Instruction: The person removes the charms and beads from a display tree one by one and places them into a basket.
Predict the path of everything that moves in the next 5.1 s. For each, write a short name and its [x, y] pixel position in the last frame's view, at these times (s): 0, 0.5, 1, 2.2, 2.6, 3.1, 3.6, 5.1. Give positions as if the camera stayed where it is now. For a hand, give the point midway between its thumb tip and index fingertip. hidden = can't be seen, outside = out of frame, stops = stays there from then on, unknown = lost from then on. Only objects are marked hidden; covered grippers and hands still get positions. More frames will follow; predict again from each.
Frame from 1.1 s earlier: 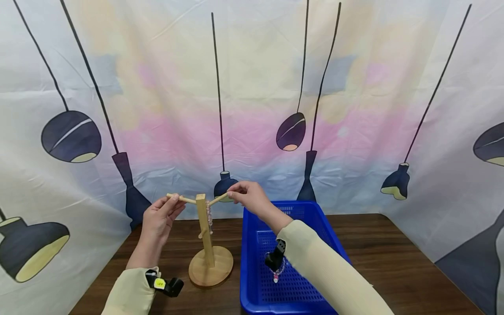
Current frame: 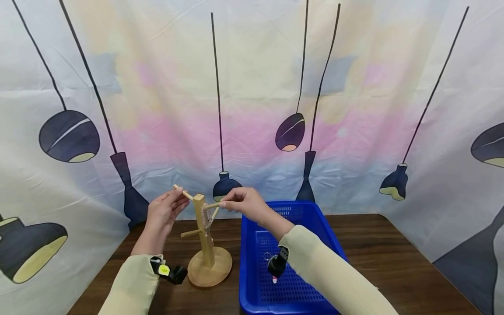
left hand: [175, 189] [186, 186] [192, 186] [176, 221] [178, 226] stops
right hand: [213, 205] [197, 217] [190, 220] [188, 220] [188, 220] [188, 220] [198, 207] [192, 216]

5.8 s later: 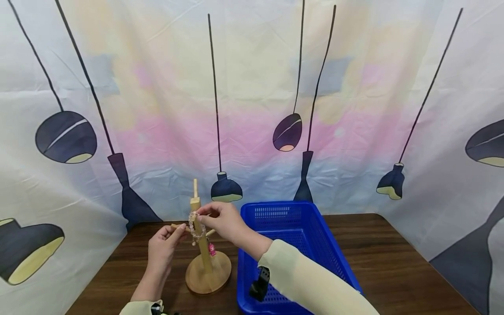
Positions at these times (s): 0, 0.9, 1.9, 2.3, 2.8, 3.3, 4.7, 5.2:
pale pink bead bracelet: [196, 225] [196, 227] [194, 228] [204, 227] [230, 229] [251, 238] [265, 261] [267, 262]
right hand: [189, 218] [189, 219] [188, 219] [197, 218] [224, 221] [245, 232] [262, 255] [265, 255]

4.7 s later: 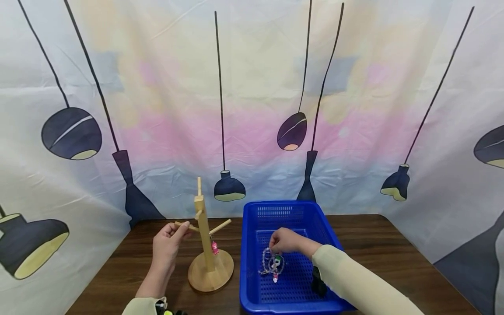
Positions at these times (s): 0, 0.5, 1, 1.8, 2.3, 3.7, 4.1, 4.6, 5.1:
right hand: [265, 254] [267, 255] [270, 256] [269, 257] [269, 257] [236, 220] [224, 221] [221, 223] [220, 227]

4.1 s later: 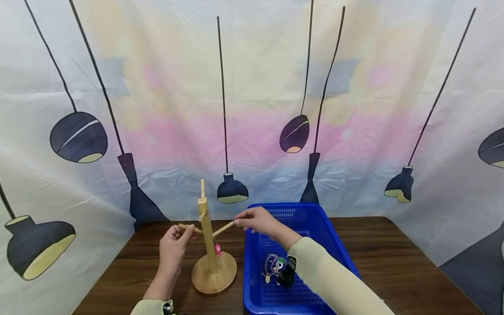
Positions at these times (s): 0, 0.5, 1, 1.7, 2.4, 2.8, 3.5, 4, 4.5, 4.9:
left hand: [185, 228] [185, 229] [187, 224] [194, 216] [202, 216] [200, 215] [178, 200] stops
right hand: [227, 223] [224, 224] [223, 229] [209, 243] [200, 247] [198, 248] [198, 247] [198, 247] [198, 248] [198, 237]

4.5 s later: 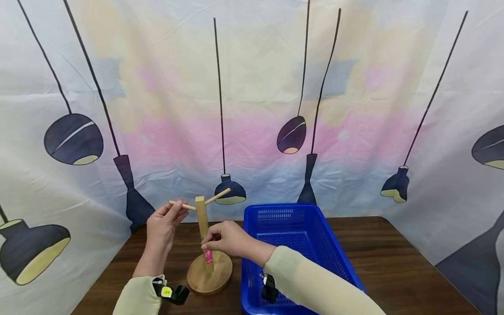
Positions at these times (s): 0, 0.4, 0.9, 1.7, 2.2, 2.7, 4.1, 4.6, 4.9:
bright pink charm keychain: [209, 255] [209, 255] [209, 255] [205, 256] [205, 256] [205, 257] [205, 263] [204, 266] [212, 260]
right hand: [195, 249] [196, 239] [204, 236] [201, 241] [201, 242] [200, 242] [198, 248] [198, 250] [206, 243]

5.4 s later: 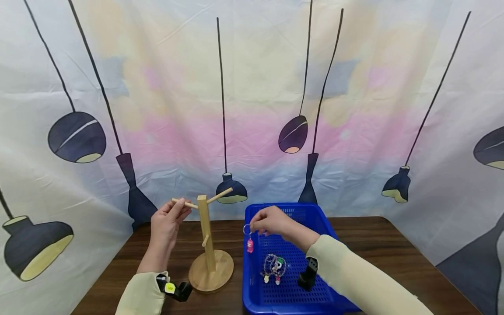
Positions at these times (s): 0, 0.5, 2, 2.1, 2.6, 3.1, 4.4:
bright pink charm keychain: [250, 244] [276, 256] [290, 265] stops
right hand: [243, 230] [270, 242] [285, 255] [284, 255] [284, 255] [285, 256] [287, 260]

